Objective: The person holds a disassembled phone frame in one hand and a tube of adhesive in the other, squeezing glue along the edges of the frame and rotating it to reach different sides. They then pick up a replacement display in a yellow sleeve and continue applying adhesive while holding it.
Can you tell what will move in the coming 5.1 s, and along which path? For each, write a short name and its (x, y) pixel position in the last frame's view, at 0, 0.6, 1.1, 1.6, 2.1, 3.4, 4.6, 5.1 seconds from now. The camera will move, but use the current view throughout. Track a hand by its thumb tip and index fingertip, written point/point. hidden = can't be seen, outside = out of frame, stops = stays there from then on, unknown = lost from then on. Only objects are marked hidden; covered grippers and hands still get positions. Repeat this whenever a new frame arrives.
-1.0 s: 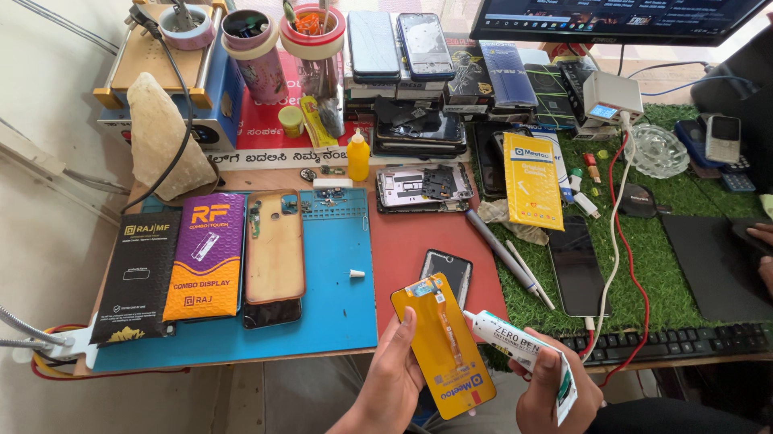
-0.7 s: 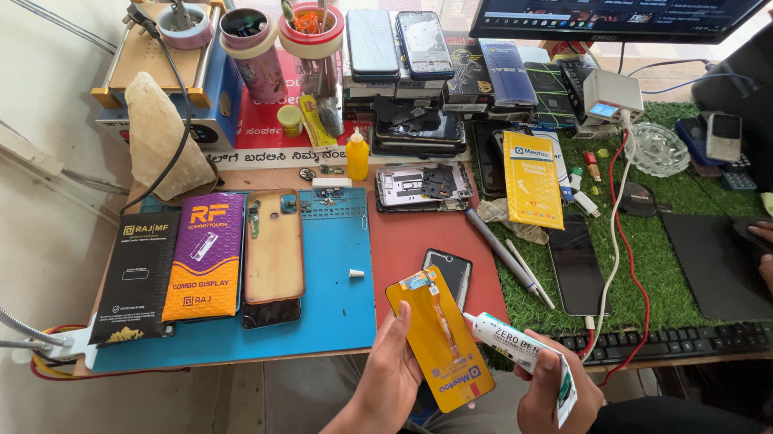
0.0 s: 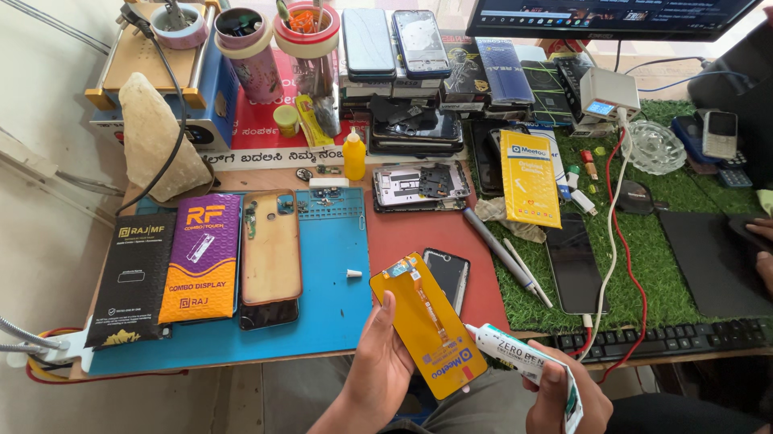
yellow-backed replacement display: (429, 325) (418, 317) (413, 313) (410, 311) (406, 309) (401, 309) (398, 313) (407, 332)
white adhesive tube: (525, 360) (534, 369) (537, 372) (538, 371) (538, 372) (591, 354) (580, 362) (577, 370)
left hand: (382, 296)/(414, 281) (371, 293)/(401, 279) (364, 290)/(397, 276) (360, 288)/(392, 273) (357, 287)/(392, 272) (341, 284)/(386, 269) (328, 285)/(384, 264) (352, 312)/(398, 281)
right hand: (553, 357)/(540, 346) (564, 368)/(547, 354) (569, 371)/(551, 360) (570, 372)/(552, 359) (568, 370)/(550, 359) (622, 356)/(567, 331) (595, 376)/(584, 338) (609, 393)/(585, 347)

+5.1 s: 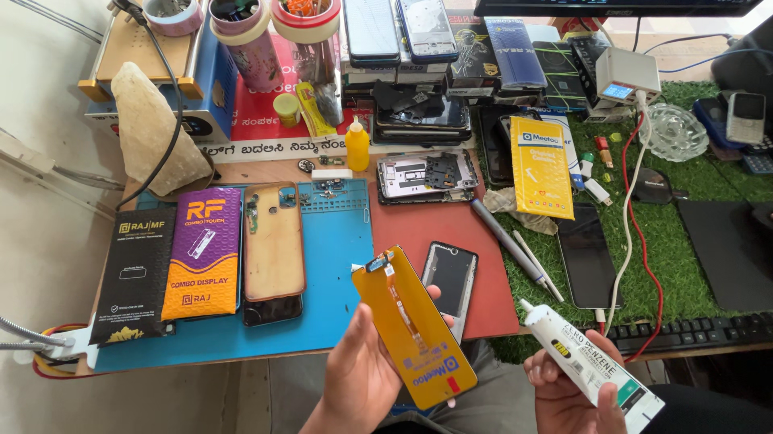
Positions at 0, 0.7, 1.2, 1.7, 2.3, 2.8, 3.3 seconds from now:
yellow-backed replacement display: (413, 327) (417, 344) (414, 342) (414, 341) (413, 340) (413, 339) (403, 342)
left hand: (357, 307)/(404, 274) (419, 341)/(408, 295) (415, 331)/(404, 293) (415, 331)/(403, 289) (415, 329)/(403, 289) (415, 328)/(406, 290) (387, 332)/(389, 292)
right hand: (619, 387)/(596, 340) (638, 391)/(592, 343) (653, 393)/(594, 347) (659, 387)/(589, 345) (660, 386)/(588, 345) (659, 385)/(588, 344) (560, 411)/(591, 353)

